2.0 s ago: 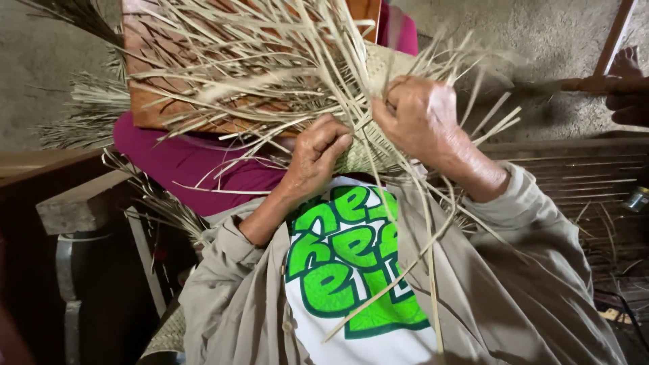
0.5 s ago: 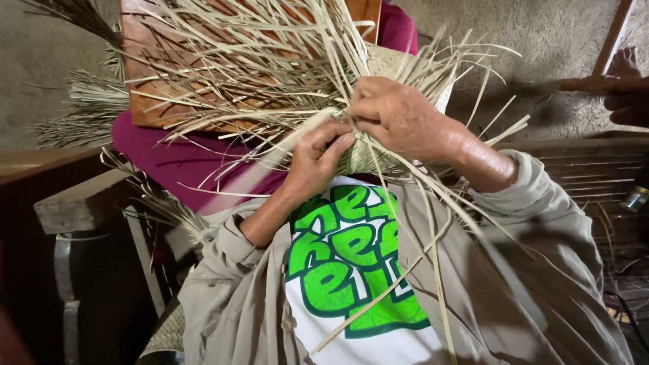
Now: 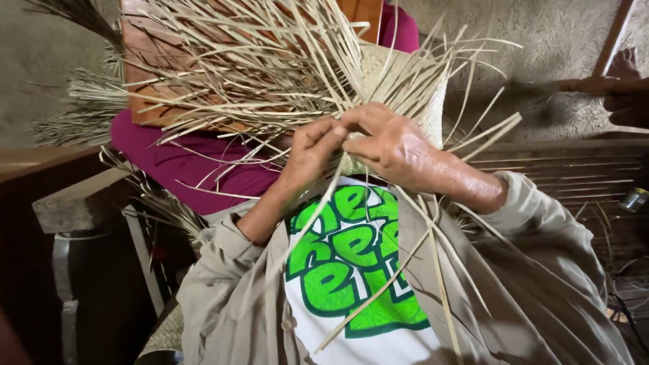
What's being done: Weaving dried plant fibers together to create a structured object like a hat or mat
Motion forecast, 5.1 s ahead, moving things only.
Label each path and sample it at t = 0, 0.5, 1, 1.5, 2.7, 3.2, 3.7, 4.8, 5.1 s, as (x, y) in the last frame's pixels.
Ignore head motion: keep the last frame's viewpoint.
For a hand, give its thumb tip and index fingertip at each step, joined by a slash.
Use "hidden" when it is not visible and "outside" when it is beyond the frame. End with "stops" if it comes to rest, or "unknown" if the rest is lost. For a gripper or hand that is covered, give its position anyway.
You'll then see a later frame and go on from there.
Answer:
left hand: (343, 128)/(349, 138) (357, 138)/(354, 143) (353, 136)/(352, 142) (357, 137)/(356, 140) (357, 134)/(350, 142) (352, 129)/(347, 147) (364, 140)/(358, 148) (361, 138)/(355, 150) (356, 135)/(352, 148)
right hand: (340, 151)/(342, 150) (360, 144)/(372, 147) (369, 143)/(377, 135) (355, 131)/(356, 127) (348, 134)/(356, 126) (358, 144)/(365, 147) (373, 143)/(373, 129) (352, 96)/(356, 103) (362, 120)/(363, 118)

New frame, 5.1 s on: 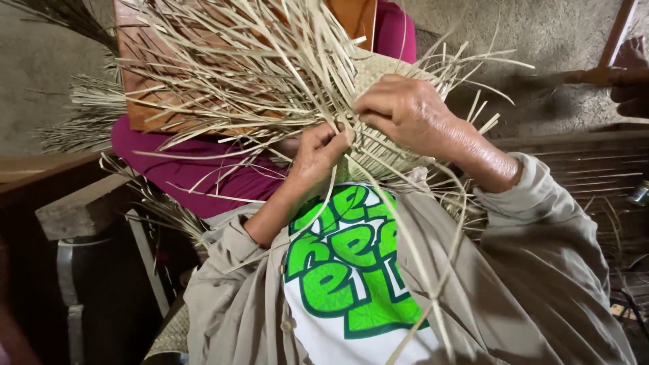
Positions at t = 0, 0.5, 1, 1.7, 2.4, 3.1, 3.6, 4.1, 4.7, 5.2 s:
partly woven straw piece with loose fibers: (363, 101) (362, 102) (358, 101) (322, 41) (311, 74) (338, 76) (347, 71) (354, 64) (357, 67) (362, 70)
left hand: (351, 135)/(347, 147) (353, 136)/(345, 147) (348, 125)/(346, 139) (321, 69)/(318, 71) (312, 124)/(304, 135) (344, 116)/(339, 122) (340, 105)/(333, 101) (353, 97)/(341, 97) (351, 94)/(345, 96) (353, 106)/(346, 105)
right hand: (356, 120)/(357, 118) (352, 129)/(358, 122) (374, 155)/(376, 156) (315, 140)/(318, 144) (287, 26)/(309, 48) (286, 19)/(294, 11) (341, 117)/(336, 107) (344, 99)/(341, 87) (291, 228)/(275, 223) (347, 128)/(384, 54)

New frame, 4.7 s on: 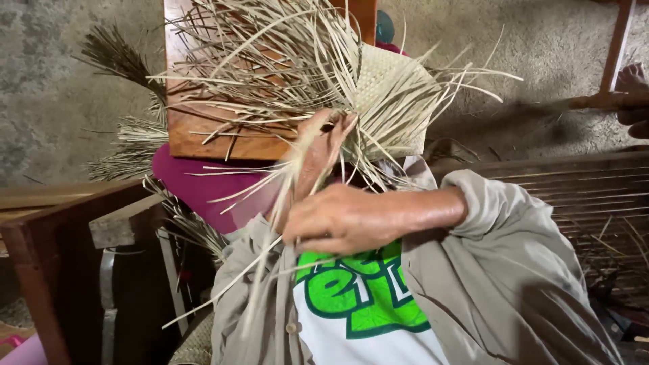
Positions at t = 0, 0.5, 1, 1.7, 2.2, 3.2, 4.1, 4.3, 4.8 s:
left hand: (355, 119)/(350, 120) (357, 128)/(351, 127) (337, 149)/(337, 143) (342, 148)/(341, 139) (348, 150)/(346, 144) (352, 148)/(341, 144) (356, 148)/(351, 143) (356, 145)/(353, 141) (349, 139)/(354, 137)
right hand: (303, 232)/(288, 226) (352, 146)/(379, 83) (360, 141)/(372, 90) (353, 146)/(363, 147) (361, 146)/(363, 136) (333, 124)/(330, 126) (353, 126)/(360, 128) (360, 133)/(369, 132) (363, 121)/(379, 125)

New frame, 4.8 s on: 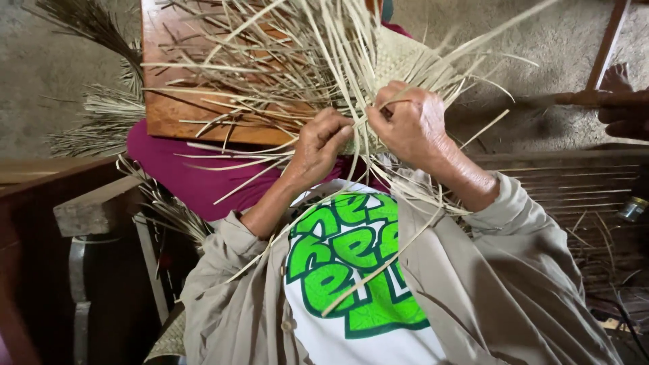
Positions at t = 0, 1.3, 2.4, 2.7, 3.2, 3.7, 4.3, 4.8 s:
left hand: (351, 128)/(357, 127) (350, 126)/(349, 129) (352, 124)/(354, 129) (356, 128)/(355, 132) (355, 131)/(349, 134) (355, 134)/(347, 145) (355, 130)/(351, 137) (351, 124)/(350, 135)
right hand: (366, 110)/(383, 114) (342, 112)/(347, 116) (374, 131)/(385, 129) (355, 133)/(355, 131) (342, 101)/(344, 108) (342, 103)/(343, 110) (355, 118)/(362, 120) (358, 142)/(365, 144)

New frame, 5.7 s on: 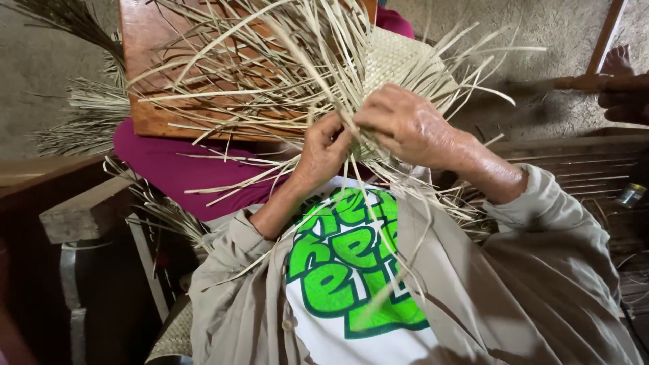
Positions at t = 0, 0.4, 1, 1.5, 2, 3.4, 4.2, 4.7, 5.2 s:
left hand: (360, 131)/(357, 134) (361, 131)/(361, 133) (357, 133)/(356, 129) (361, 132)/(361, 129) (354, 120)/(355, 121) (364, 116)/(351, 114) (356, 112)/(353, 109) (348, 128)/(341, 127) (344, 144)/(343, 139)
right hand: (368, 130)/(368, 128) (364, 132)/(367, 129) (353, 119)/(351, 120) (363, 89)/(370, 105) (367, 140)/(371, 142) (355, 199)/(363, 138) (362, 162)/(360, 131) (355, 140)/(376, 119) (351, 134)/(369, 131)

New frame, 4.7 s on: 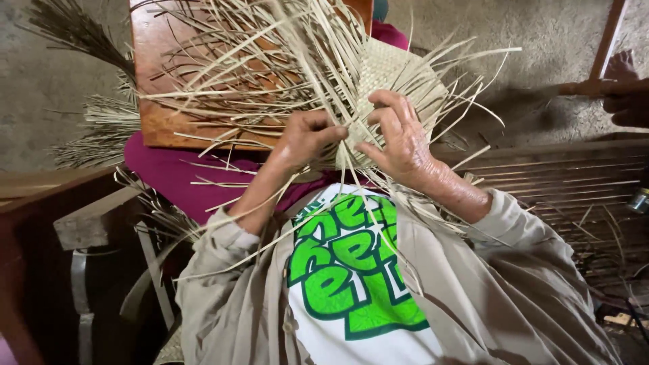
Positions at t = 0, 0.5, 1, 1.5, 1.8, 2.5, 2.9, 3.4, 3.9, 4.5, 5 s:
left hand: (347, 134)/(340, 134) (343, 150)/(343, 145) (345, 146)/(346, 140) (354, 151)/(347, 139) (349, 146)/(340, 145) (346, 138)/(346, 140) (343, 132)/(348, 138) (345, 134)/(348, 138) (347, 135)/(352, 133) (347, 136)/(348, 137) (337, 128)/(339, 135)
right hand: (353, 145)/(372, 125) (348, 139)/(366, 137) (349, 145)/(354, 147) (334, 128)/(333, 131) (328, 119)/(330, 122) (359, 112)/(376, 120) (376, 98)/(394, 107) (352, 142)/(358, 140) (349, 130)/(359, 126) (352, 116)/(351, 122) (345, 130)/(350, 132)

